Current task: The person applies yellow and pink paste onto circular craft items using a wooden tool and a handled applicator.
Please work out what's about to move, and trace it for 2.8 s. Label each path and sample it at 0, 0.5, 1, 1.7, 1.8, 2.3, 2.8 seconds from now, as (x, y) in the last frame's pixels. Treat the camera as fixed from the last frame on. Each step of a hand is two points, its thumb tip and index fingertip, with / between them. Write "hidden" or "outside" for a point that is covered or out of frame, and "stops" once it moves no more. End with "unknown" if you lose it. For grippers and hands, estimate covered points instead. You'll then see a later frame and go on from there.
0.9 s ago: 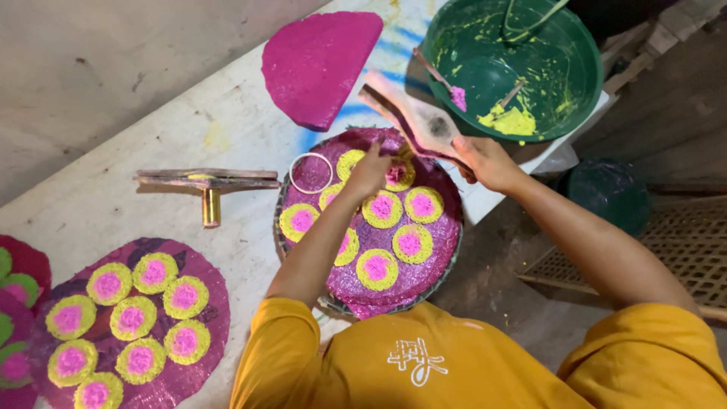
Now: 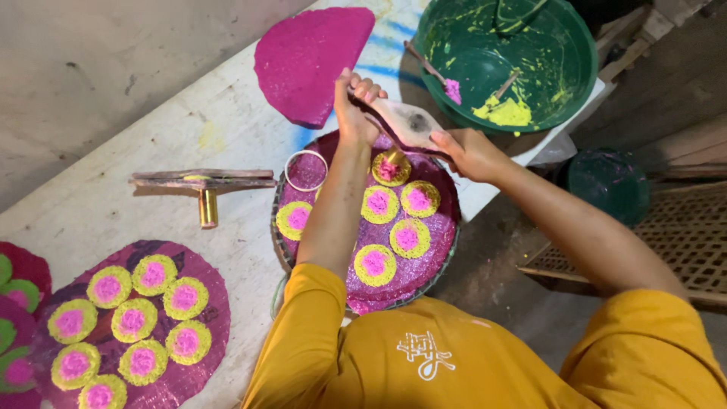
pink-stained wooden paste press with brass nozzle: (409, 125) (433, 116) (462, 125) (360, 126) (356, 129) (363, 118) (365, 110)
left hand: (346, 70)/(355, 84) (388, 164)/(389, 138) (387, 185)/(391, 168) (282, 82)/(296, 97) (280, 86)/(292, 99) (285, 71)/(298, 84) (305, 67)/(314, 83)
right hand: (438, 131)/(441, 155) (467, 130)/(463, 163) (498, 147)/(474, 175) (384, 131)/(392, 140) (377, 135)/(383, 140) (387, 121)/(398, 138) (389, 115)/(397, 134)

